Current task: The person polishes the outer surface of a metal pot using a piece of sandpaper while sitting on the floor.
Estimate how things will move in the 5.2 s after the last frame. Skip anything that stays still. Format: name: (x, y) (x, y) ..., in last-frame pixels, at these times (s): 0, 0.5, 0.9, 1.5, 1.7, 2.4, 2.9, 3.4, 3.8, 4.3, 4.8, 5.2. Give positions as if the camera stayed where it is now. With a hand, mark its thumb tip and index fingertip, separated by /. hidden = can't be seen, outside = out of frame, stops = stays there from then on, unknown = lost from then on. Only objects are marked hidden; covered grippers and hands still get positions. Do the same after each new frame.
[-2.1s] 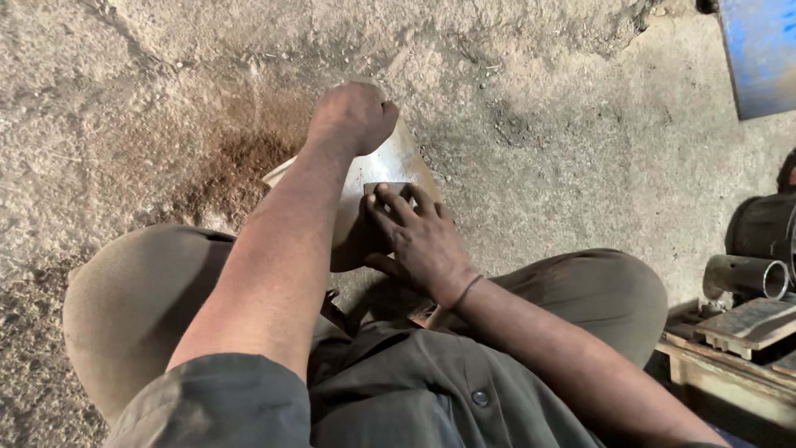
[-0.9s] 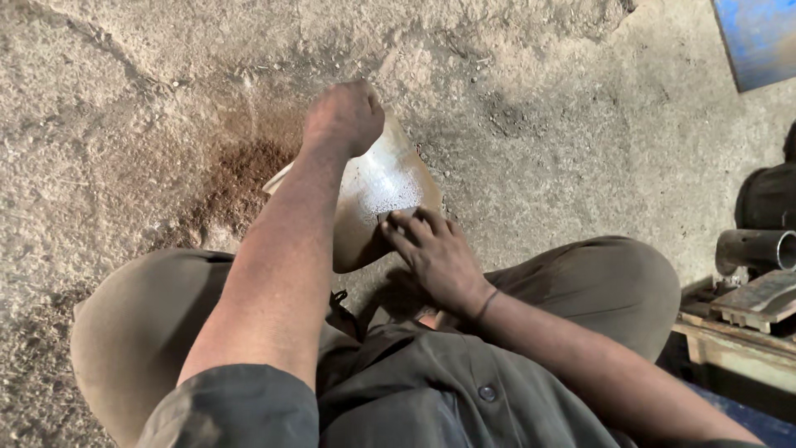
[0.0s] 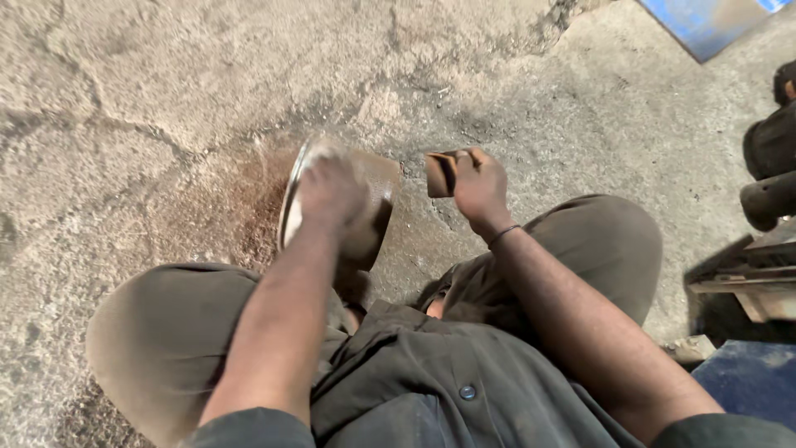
metal pot: (352, 209) (343, 187) (333, 190) (331, 223) (332, 221) (324, 206) (318, 208) (321, 206) (315, 208) (312, 212) stops
folded brown sandpaper: (443, 174) (451, 142) (419, 181) (389, 198) (390, 176) (371, 174) (359, 176) (364, 184) (354, 187) (349, 189) (350, 188) (336, 185)
left hand: (356, 177)/(334, 172) (344, 113)/(340, 119) (309, 115)/(301, 118) (294, 161)/(276, 160) (302, 177)/(298, 181) (290, 144)/(286, 163) (287, 142)/(281, 163) (291, 144)/(284, 164) (294, 145)/(283, 162) (301, 144)/(290, 159) stops
right hand: (463, 153)/(454, 159) (477, 121)/(456, 119) (447, 146)/(420, 161) (383, 195)/(396, 188) (383, 169)/(394, 145) (363, 176)/(366, 172) (357, 183)/(368, 162) (355, 192)/(389, 160) (347, 188)/(392, 160) (339, 194)/(385, 166) (340, 198)/(375, 162) (334, 189)/(363, 155)

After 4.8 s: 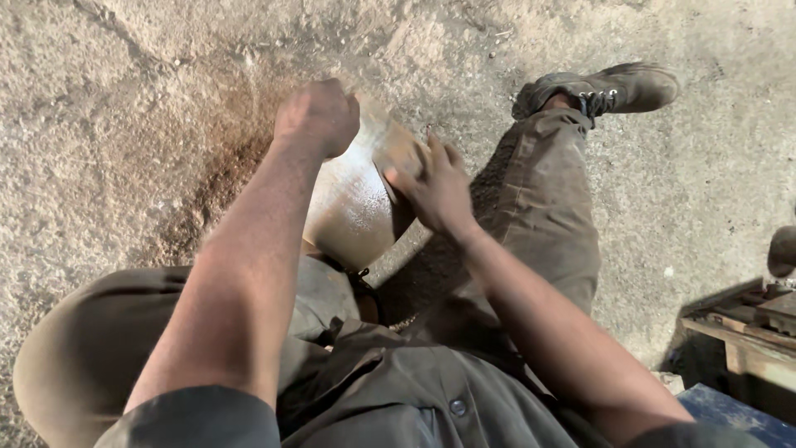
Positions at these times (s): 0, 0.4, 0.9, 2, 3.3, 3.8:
folded brown sandpaper: (398, 159) (382, 150) (390, 151) (424, 192) (410, 154) (416, 174)
left hand: (353, 93)/(335, 104) (352, 94)/(339, 111) (354, 94)/(338, 109) (358, 95)/(337, 112) (353, 93)/(334, 120) (363, 98)/(345, 109)
right hand: (385, 173)/(433, 129) (379, 156)/(421, 116) (386, 162)/(426, 123) (413, 196)/(444, 161) (412, 190)/(406, 173) (417, 190)/(405, 169)

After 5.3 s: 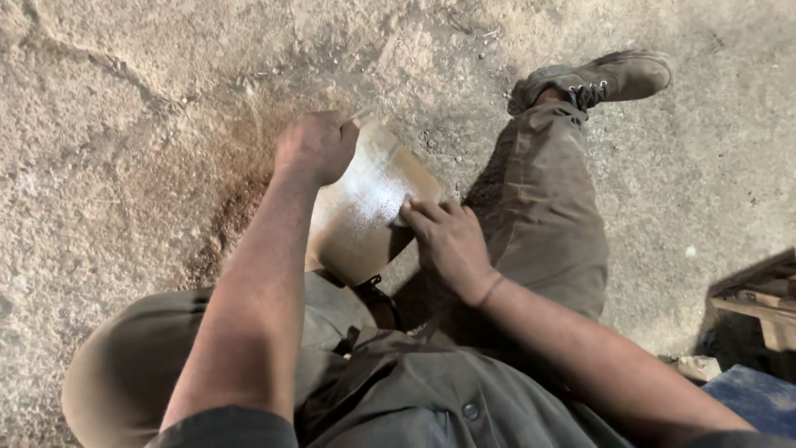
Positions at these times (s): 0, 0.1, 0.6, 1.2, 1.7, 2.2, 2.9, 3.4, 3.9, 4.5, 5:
folded brown sandpaper: (408, 213) (401, 174) (399, 168) (413, 170) (422, 179) (421, 173) (422, 210) (397, 202) (397, 182) (389, 161) (385, 161)
right hand: (423, 234)/(404, 208) (405, 195)/(394, 178) (405, 189)/(397, 181) (416, 187)/(407, 178) (417, 193)/(409, 181) (428, 192)/(415, 176) (436, 221)/(418, 203) (411, 215)/(392, 195) (407, 191)/(395, 187) (397, 176)/(385, 170) (393, 183)/(380, 171)

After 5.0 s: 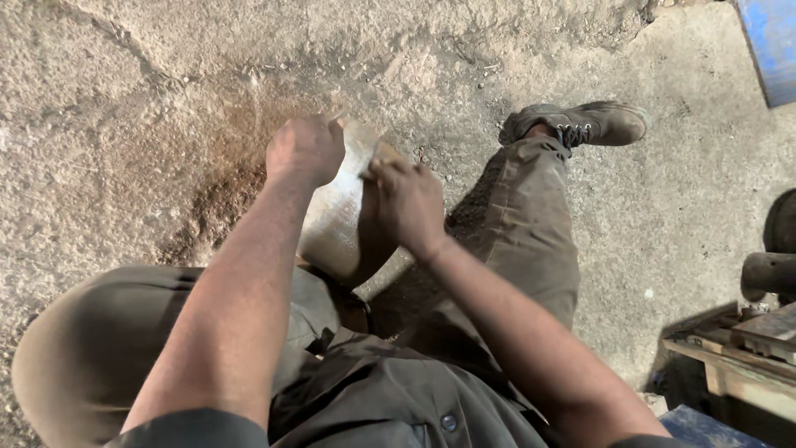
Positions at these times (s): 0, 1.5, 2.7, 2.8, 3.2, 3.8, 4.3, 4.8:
folded brown sandpaper: (381, 163) (388, 213) (403, 172) (406, 200) (397, 192) (396, 232) (392, 230) (383, 228)
right hand: (386, 186)/(374, 173) (395, 236)/(379, 206) (401, 176)/(401, 166) (416, 220)/(402, 193) (403, 202)/(394, 180) (399, 246)/(377, 214) (400, 275)/(379, 223) (394, 280)/(370, 229)

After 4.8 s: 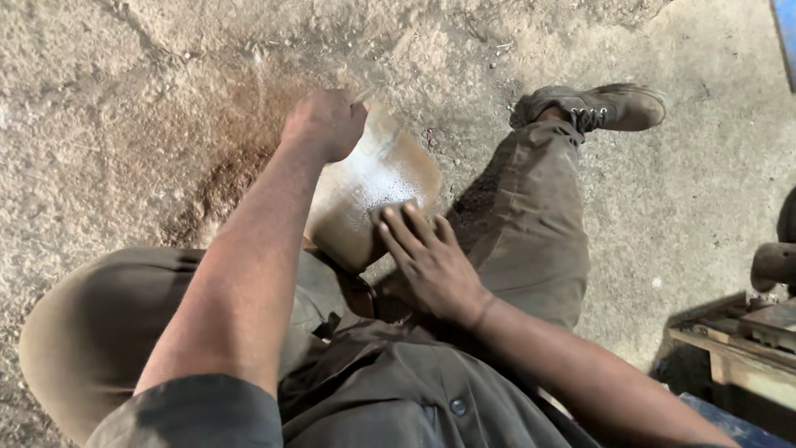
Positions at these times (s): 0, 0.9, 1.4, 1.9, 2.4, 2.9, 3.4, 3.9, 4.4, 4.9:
folded brown sandpaper: (391, 218) (391, 225) (392, 214) (393, 206) (391, 204) (383, 199) (386, 195) (387, 179) (399, 164) (394, 153)
right hand: (401, 271)/(378, 219) (397, 270)/(372, 224) (393, 270)/(378, 216) (380, 287)/(387, 208) (374, 288)/(385, 207) (368, 271)/(374, 198) (367, 276)/(378, 197) (366, 265)/(382, 178) (358, 246)/(393, 163) (351, 232)/(387, 148)

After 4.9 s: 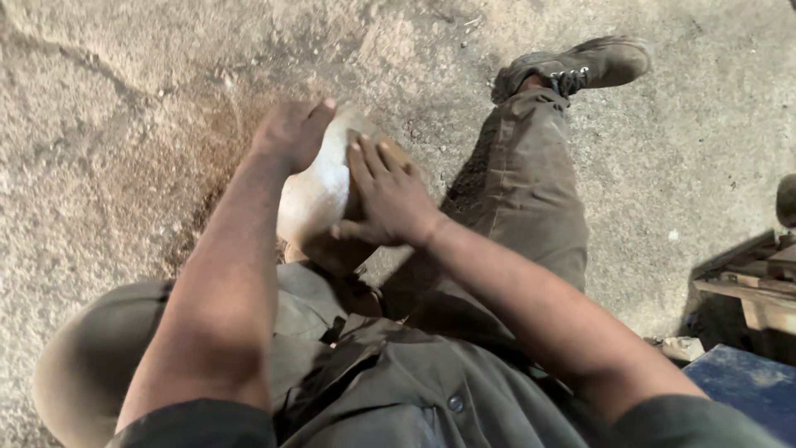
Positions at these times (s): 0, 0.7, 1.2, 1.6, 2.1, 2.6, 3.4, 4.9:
metal pot: (336, 189) (344, 183) (346, 184) (350, 193) stops
folded brown sandpaper: (362, 147) (371, 168) (350, 162) (348, 141) (343, 147) (361, 120) (350, 132) (349, 132)
left hand: (332, 98)/(318, 128) (320, 84)/(304, 107) (322, 81)/(306, 108) (328, 86)/(315, 110) (335, 89)/(329, 120) (341, 91)/(324, 121) (340, 88)/(324, 115) (344, 107)/(329, 137)
right hand: (332, 232)/(356, 143) (358, 264)/(366, 169) (327, 232)/(334, 139) (326, 162)/(352, 117) (340, 150)/(342, 136) (359, 115)/(370, 117) (348, 131)/(352, 125) (346, 144)/(347, 130)

